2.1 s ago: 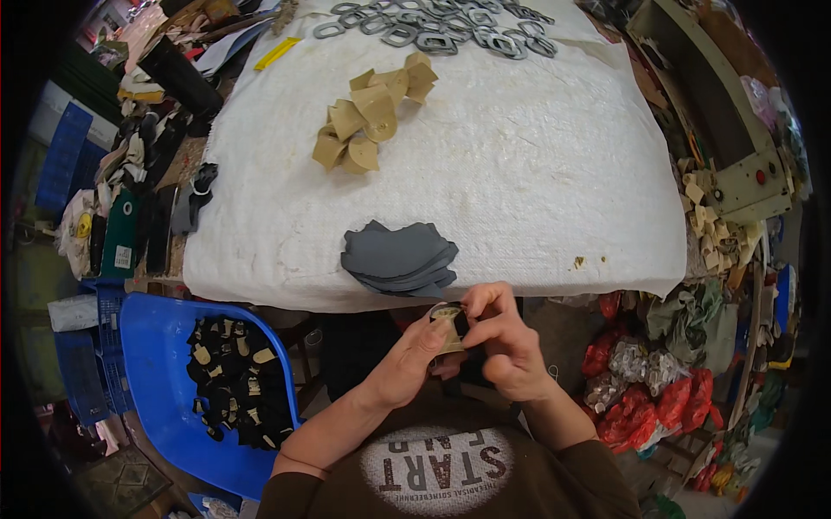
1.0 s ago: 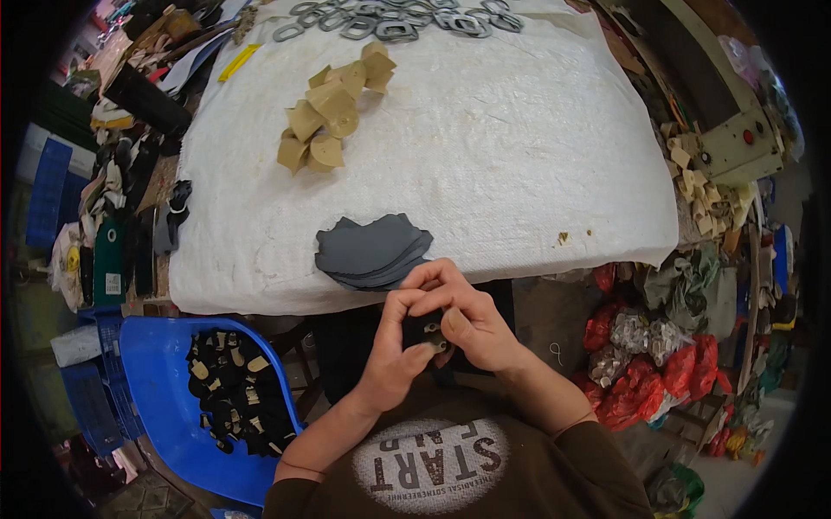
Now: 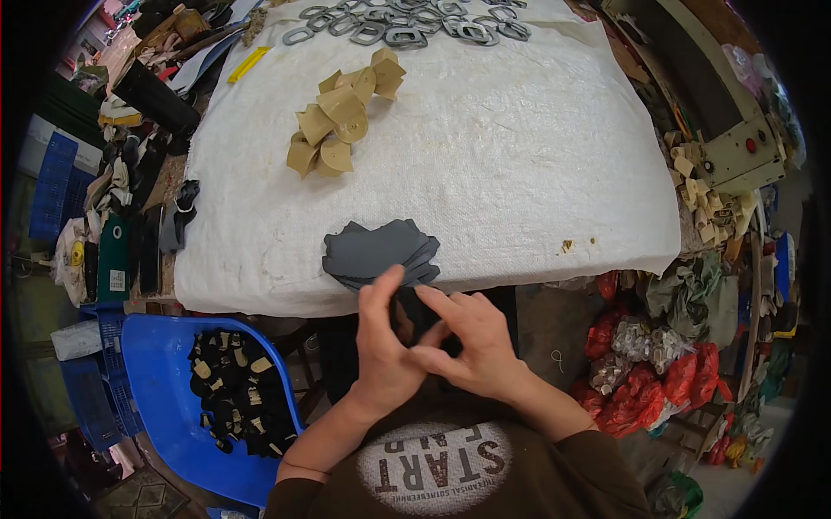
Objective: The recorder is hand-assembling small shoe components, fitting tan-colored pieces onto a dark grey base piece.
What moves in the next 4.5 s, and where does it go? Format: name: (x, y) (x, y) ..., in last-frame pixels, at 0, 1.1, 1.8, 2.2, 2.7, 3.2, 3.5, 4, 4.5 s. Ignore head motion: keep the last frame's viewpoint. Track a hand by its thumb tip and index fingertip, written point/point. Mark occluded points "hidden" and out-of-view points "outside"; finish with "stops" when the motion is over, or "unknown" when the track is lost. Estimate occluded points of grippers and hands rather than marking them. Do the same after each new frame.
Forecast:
tan heel block wrapped in dark leather: (418, 318) (433, 326) (427, 313) (430, 313) (425, 313) (442, 320) (451, 343) (454, 364) (445, 339)
left hand: (432, 322)/(389, 271) (434, 334)/(433, 293) (434, 319)/(415, 278) (437, 320)/(414, 280) (430, 323)/(415, 277) (446, 329)/(429, 280) (443, 352)/(453, 294) (441, 364)/(461, 330) (441, 345)/(448, 307)
right hand: (422, 343)/(427, 283) (451, 317)/(441, 306) (444, 315)/(453, 301) (428, 325)/(444, 307) (441, 333)/(455, 314) (442, 337)/(465, 314) (471, 302)/(469, 289) (446, 346)/(448, 349) (468, 318)/(424, 314)

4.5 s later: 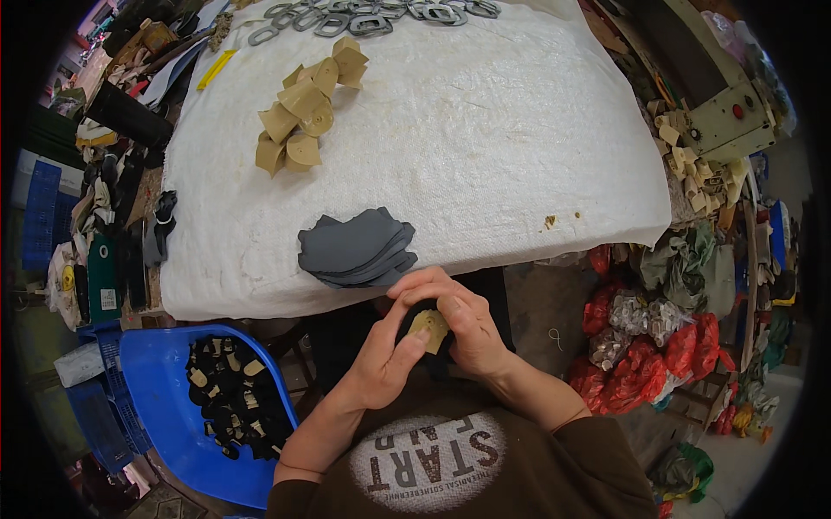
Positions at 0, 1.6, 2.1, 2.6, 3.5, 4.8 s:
tan heel block wrapped in dark leather: (427, 328) (198, 385) hidden hidden hidden hidden
dark grey leather piece: (355, 240) (355, 240) (346, 240) (348, 239) (401, 192) (345, 250)
left hand: (424, 335)/(429, 295) (228, 390)/(205, 382) (374, 297)/(376, 280) (376, 302)/(375, 277) (385, 288)/(377, 251) (346, 256)/(342, 223)
right hand: (447, 306)/(403, 305) (385, 260)/(373, 240) (369, 245)/(365, 232) (368, 235)/(373, 232) (432, 186)/(425, 189) (364, 234)/(367, 228)

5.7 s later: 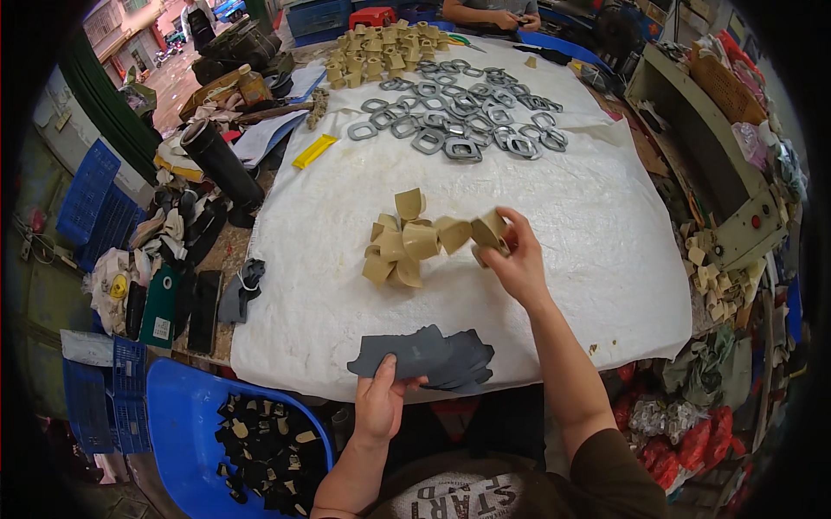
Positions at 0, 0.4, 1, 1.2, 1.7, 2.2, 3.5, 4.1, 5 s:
dark grey leather piece: (397, 356) (418, 358) (412, 378) (412, 382) (450, 296) (430, 284) (444, 361) (439, 383) (445, 410)
tan plastic heel block: (452, 235) (474, 289) (471, 323) stops
tan plastic heel block: (490, 228) (500, 290) (495, 316) (509, 300) (505, 318) stops
tan plastic heel block: hidden hidden hidden hidden hidden hidden (521, 353) (522, 355) (484, 428)
left hand: (388, 356)/(407, 348) (405, 360)/(422, 348) (399, 378)/(415, 366) (398, 381)/(414, 369) (449, 301)/(449, 312) (436, 284)/(443, 291) (428, 365)/(451, 355) (424, 388)/(443, 372) (452, 417)/(474, 384)
right hand: (485, 251)/(497, 214) (509, 307)/(487, 284) (506, 329)/(483, 309) (518, 318)/(492, 297) (516, 335)/(486, 315) (526, 337)/(489, 313) (515, 366)/(522, 331) (524, 368)/(530, 337) (477, 441)/(498, 413)

